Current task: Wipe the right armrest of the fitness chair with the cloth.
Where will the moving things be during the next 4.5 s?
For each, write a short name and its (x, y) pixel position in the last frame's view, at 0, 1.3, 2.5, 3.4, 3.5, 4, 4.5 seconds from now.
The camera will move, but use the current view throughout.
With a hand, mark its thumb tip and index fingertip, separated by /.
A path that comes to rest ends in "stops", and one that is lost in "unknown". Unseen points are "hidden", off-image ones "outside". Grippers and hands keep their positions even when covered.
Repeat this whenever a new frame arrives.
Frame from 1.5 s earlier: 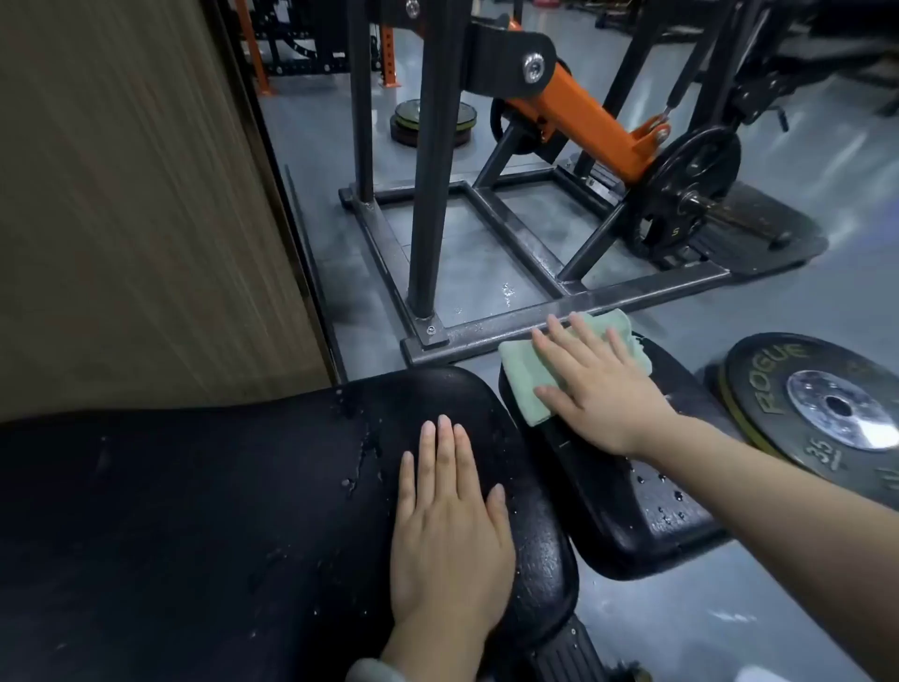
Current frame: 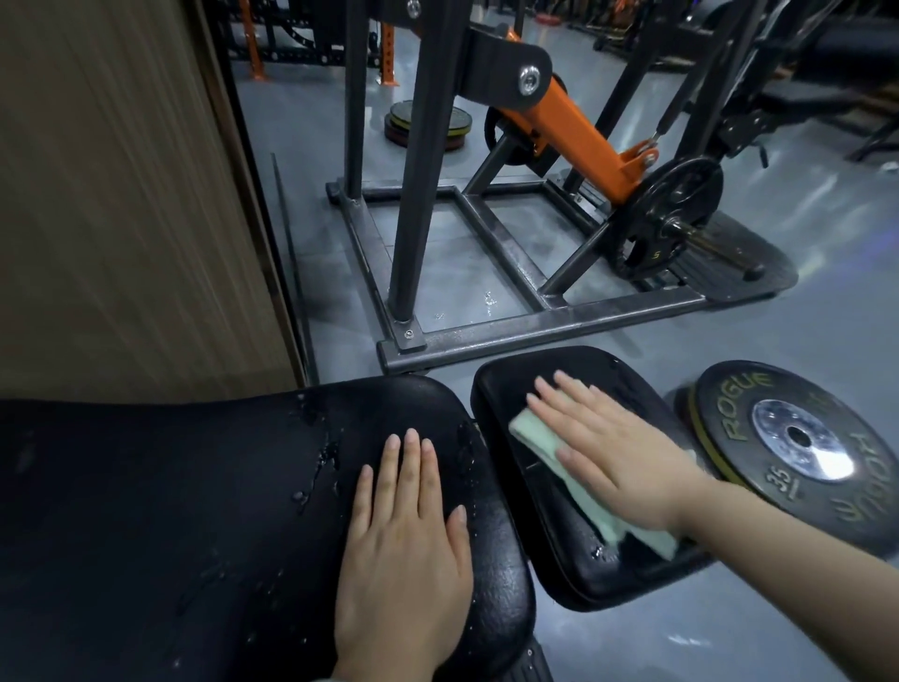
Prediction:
light green cloth: (597, 475) (634, 505) (631, 507) (604, 532) (586, 492) (578, 443) (602, 424)
right hand: (557, 442)/(531, 393) (606, 475)/(587, 421) (579, 471)/(574, 432) (567, 503)/(539, 465) (546, 451)/(523, 427) (535, 419)/(522, 381) (562, 390)/(552, 349)

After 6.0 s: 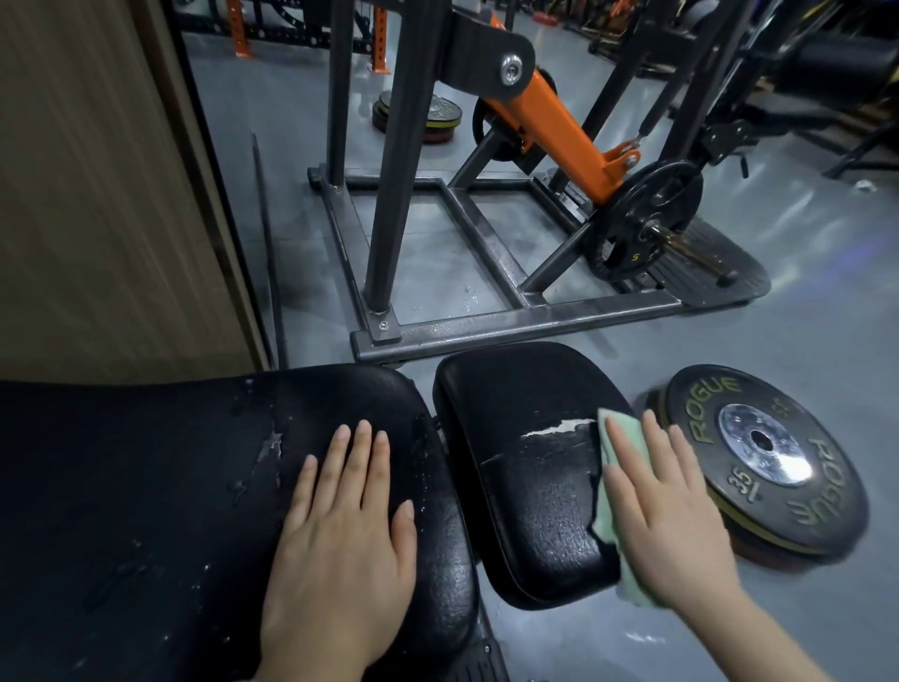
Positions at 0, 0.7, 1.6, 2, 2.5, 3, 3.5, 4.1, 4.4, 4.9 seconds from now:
light green cloth: (639, 499) (571, 388) (510, 395) (555, 496) (517, 410) (578, 486) (567, 409) (636, 517) (616, 457) (582, 411)
right hand: (616, 459)/(610, 417) (536, 361)/(525, 328) (459, 369)/(459, 328) (514, 463)/(492, 420) (476, 376)/(465, 339) (533, 461)/(527, 411) (526, 380)/(518, 341) (613, 473)/(610, 431) (573, 413)/(575, 373) (535, 390)/(530, 343)

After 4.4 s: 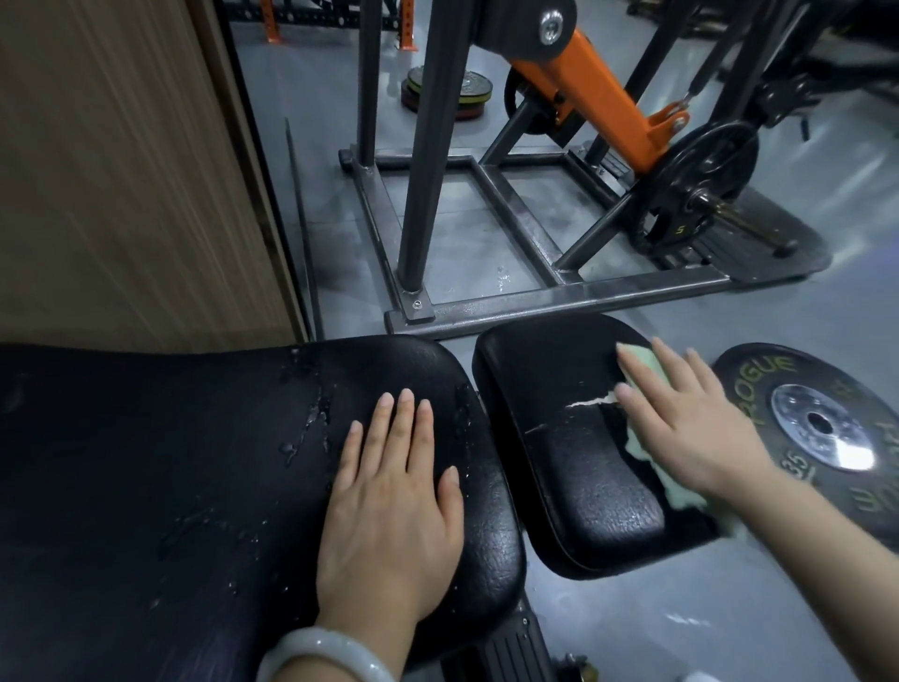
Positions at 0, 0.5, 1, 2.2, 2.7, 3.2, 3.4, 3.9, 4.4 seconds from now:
light green cloth: (667, 429) (631, 382) (607, 436) (554, 387) (613, 465) (608, 361) (619, 361) (693, 477) (615, 360)
right hand: (622, 383)/(622, 343) (582, 358)/(574, 312) (548, 420)/(535, 356) (504, 351)/(495, 312) (558, 437)/(547, 382) (568, 332)/(557, 297) (582, 329)/(575, 297) (655, 430)/(651, 379) (566, 331)/(562, 293)

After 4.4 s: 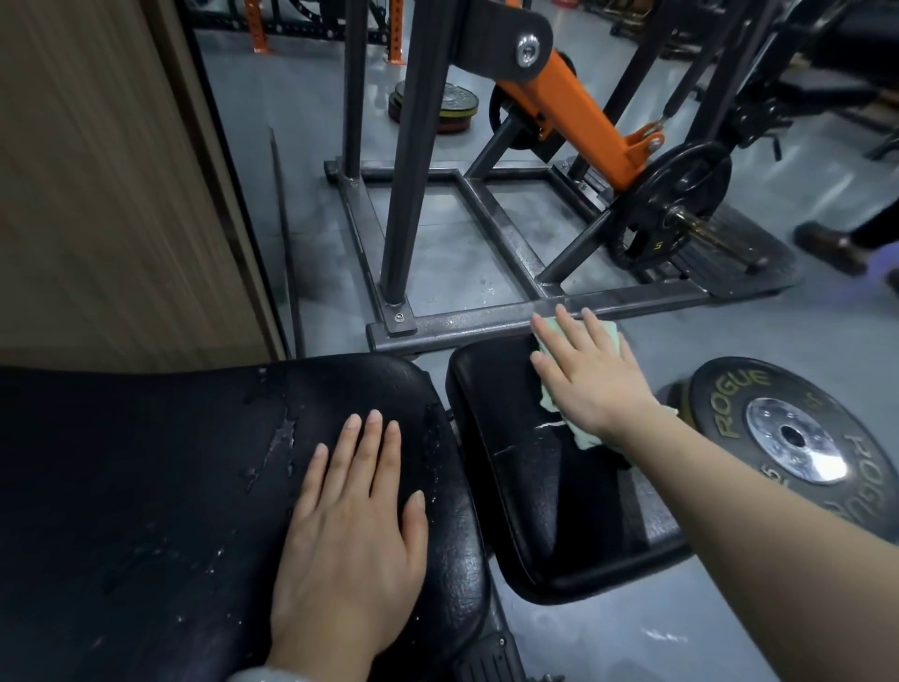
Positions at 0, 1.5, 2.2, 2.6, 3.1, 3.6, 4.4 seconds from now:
light green cloth: (586, 380) (579, 483) (589, 499) (584, 421) (617, 525) (623, 425) (590, 387)
left hand: (409, 492)/(379, 435) (424, 475)/(398, 443) (411, 496)/(383, 437) stops
right hand: (538, 350)/(535, 311) (523, 451)/(509, 402) (533, 472)/(531, 425) (539, 383)/(537, 339) (568, 487)/(563, 447) (594, 384)/(591, 344) (540, 352)/(540, 320)

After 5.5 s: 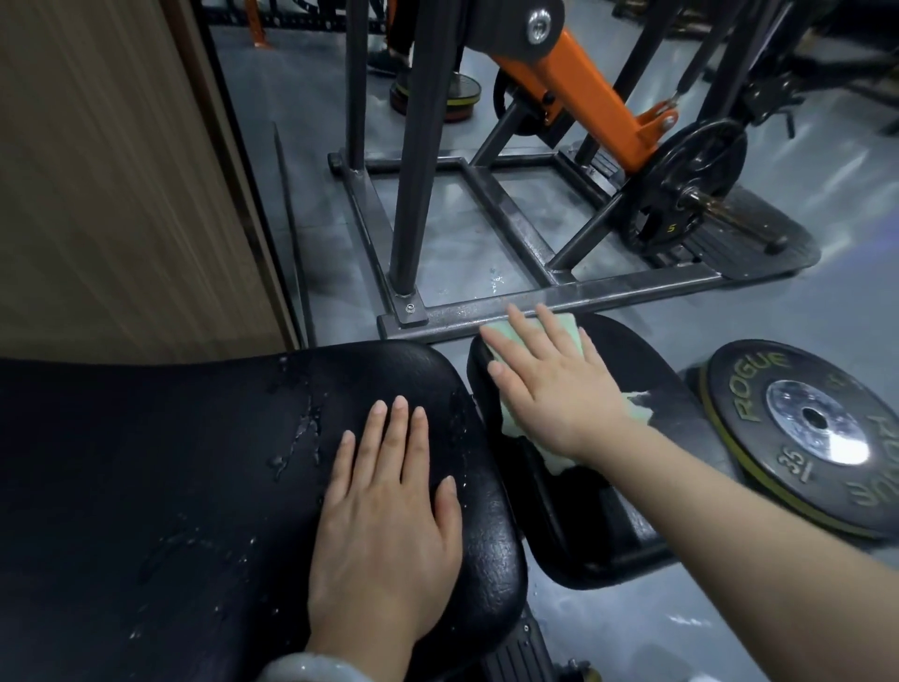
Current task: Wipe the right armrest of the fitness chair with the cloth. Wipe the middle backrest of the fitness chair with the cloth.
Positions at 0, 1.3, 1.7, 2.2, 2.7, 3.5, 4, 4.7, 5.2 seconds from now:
light green cloth: (548, 389) (659, 442) (614, 503) (542, 498) (564, 488) (424, 444) (427, 489) (440, 541) (416, 398)
left hand: (440, 476)/(403, 421) (441, 478)/(406, 428) (433, 453)/(403, 378) (58, 586)/(68, 497) (85, 576)/(96, 513) (85, 566)/(99, 498) (82, 580)/(77, 500) (80, 580)/(83, 497) (82, 574)/(85, 499)
right hand: (492, 358)/(481, 321) (608, 396)/(621, 349) (571, 462)/(549, 431) (502, 494)/(485, 398) (535, 420)/(509, 390) (357, 415)/(395, 346) (366, 472)/(384, 394) (387, 530)/(399, 446) (356, 377)/(375, 325)

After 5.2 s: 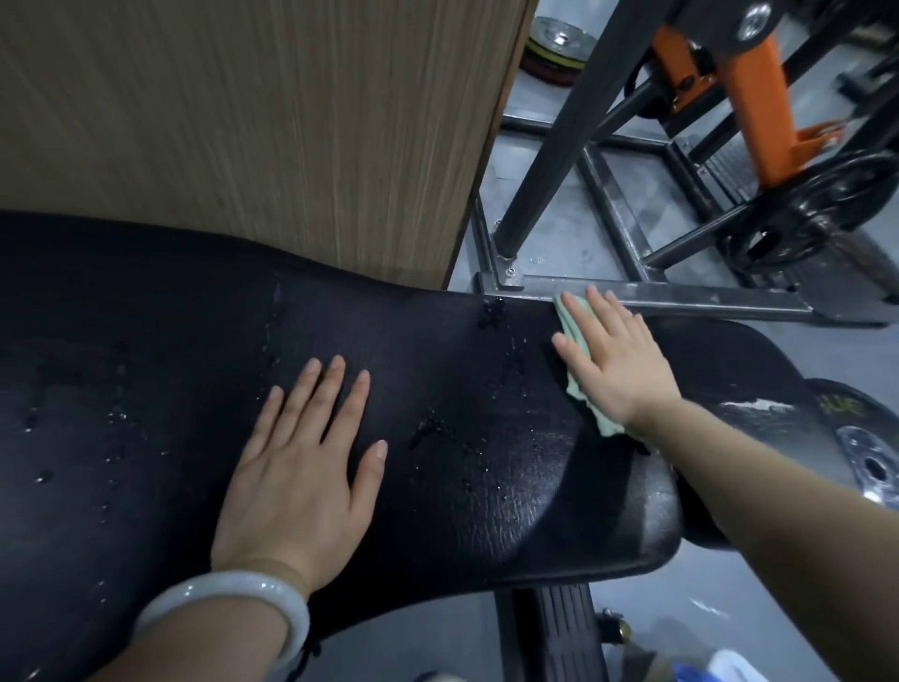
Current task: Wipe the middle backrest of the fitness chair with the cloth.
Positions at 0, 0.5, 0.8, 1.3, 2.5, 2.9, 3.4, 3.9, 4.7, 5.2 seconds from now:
light green cloth: (597, 363) (626, 483) (604, 397) (616, 438) (608, 467) (582, 359) (604, 473) (596, 381) (582, 353) (595, 496)
right hand: (555, 333)/(564, 291) (579, 460)/(577, 400) (565, 369)/(561, 318) (572, 411)/(573, 358) (556, 438)/(559, 381) (538, 327)/(548, 287) (569, 436)/(554, 384) (568, 352)/(561, 305) (550, 320)/(546, 280) (560, 468)/(555, 414)

